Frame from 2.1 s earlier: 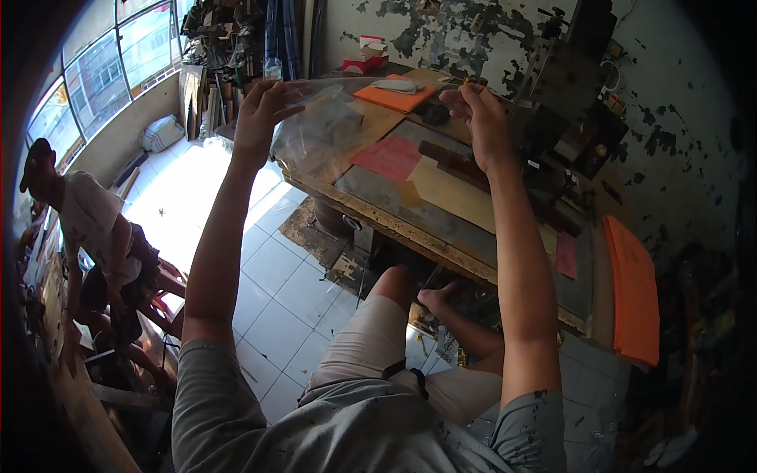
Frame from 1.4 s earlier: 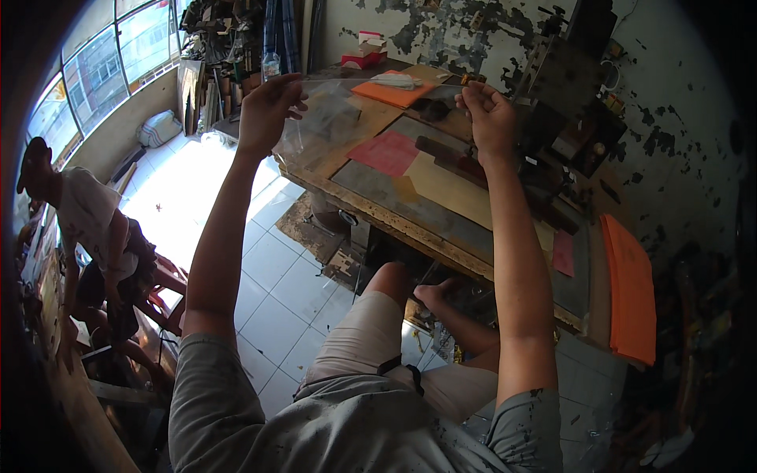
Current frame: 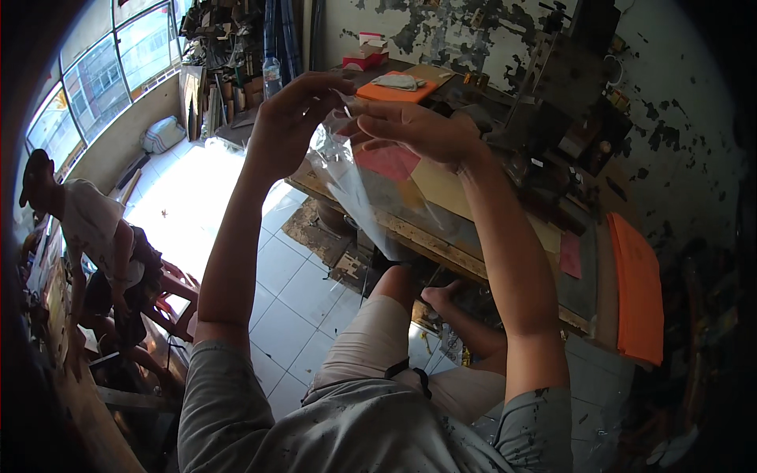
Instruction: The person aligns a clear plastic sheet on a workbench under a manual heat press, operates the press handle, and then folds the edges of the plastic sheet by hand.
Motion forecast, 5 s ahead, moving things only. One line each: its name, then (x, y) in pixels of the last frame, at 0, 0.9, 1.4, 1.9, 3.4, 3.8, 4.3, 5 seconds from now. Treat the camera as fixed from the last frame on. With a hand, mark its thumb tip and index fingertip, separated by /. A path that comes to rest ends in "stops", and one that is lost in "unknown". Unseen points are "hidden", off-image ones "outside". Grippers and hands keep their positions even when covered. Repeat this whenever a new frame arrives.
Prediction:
clear plastic sheet: (367, 177) (392, 87) (404, 57) (393, 75) (395, 142) (397, 98) (399, 90) (361, 83)
left hand: (329, 101)/(343, 82) (326, 21)/outside outside (395, 6)/outside (376, 53)/(347, 17) (324, 42)/(325, 42) (312, 42)/(316, 44) (267, 28)/(269, 26)
right hand: (371, 116)/(348, 129) (464, 47)/(468, 48) (493, 20)/(498, 28) (414, 22)/(417, 18) (448, 68)/(443, 69) (478, 73)/(478, 72) (489, 56)/(487, 58) (471, 104)/(471, 101)

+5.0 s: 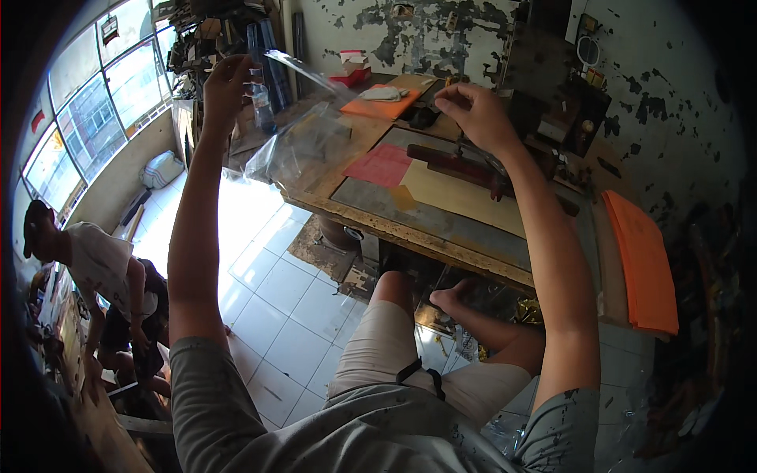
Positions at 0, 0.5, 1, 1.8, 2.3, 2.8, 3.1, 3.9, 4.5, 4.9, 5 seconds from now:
clear plastic sheet: (337, 101) (163, 212) (128, 264) hidden hidden hidden hidden hidden hidden hidden hidden
clear plastic sheet: hidden hidden hidden hidden hidden hidden (310, 144) (327, 110) (452, 271) (450, 276) (446, 280)
left hand: (246, 61)/(248, 59) (111, 164)/(116, 159) (91, 217)/(96, 213) (64, 271)/(52, 283) (153, 217)/(133, 212) (310, 164)/(306, 132) (297, 162)/(292, 133) (282, 112)/(284, 101) (424, 317)/(430, 280) (377, 266)/(371, 266) (372, 264)/(367, 266)
right hand: (440, 105)/(441, 102) (524, 281)/(535, 265) (519, 287)/(533, 270) (520, 288)/(534, 272) (522, 288)/(535, 272) (513, 292)/(525, 277) (510, 290)/(522, 275) (515, 289)/(529, 274) (491, 314)/(487, 300) (496, 316)/(496, 313) (505, 315)/(507, 318)

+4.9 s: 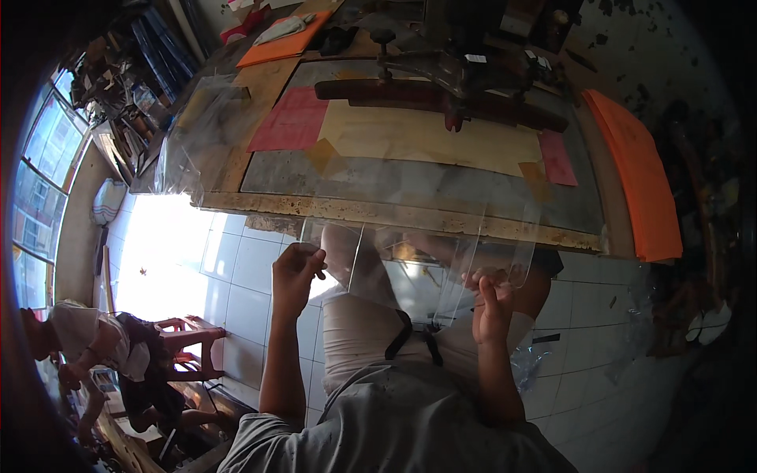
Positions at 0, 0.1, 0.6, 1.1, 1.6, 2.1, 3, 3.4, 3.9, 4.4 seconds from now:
clear plastic sheet: (416, 242) (412, 250) (407, 286) (422, 292) (432, 301) (460, 303) (449, 314) (440, 296) (439, 305) (423, 337)
left hand: (323, 254)/(318, 252) (316, 254)/(312, 255) (322, 261)/(322, 243) (357, 269)/(354, 231) (375, 294)/(383, 267) (357, 336)/(355, 325) (329, 319)/(321, 311) (329, 302)/(328, 296) (310, 289)/(340, 301) (365, 324)/(388, 338)
right hand: (484, 280)/(484, 274) (496, 275)/(498, 277) (450, 341)/(460, 327) (538, 375)/(539, 300) (490, 283)/(492, 272) (574, 264)/(576, 256) (628, 274)/(630, 277) (630, 248)/(633, 248) (606, 261)/(603, 257) (473, 315)/(480, 309)

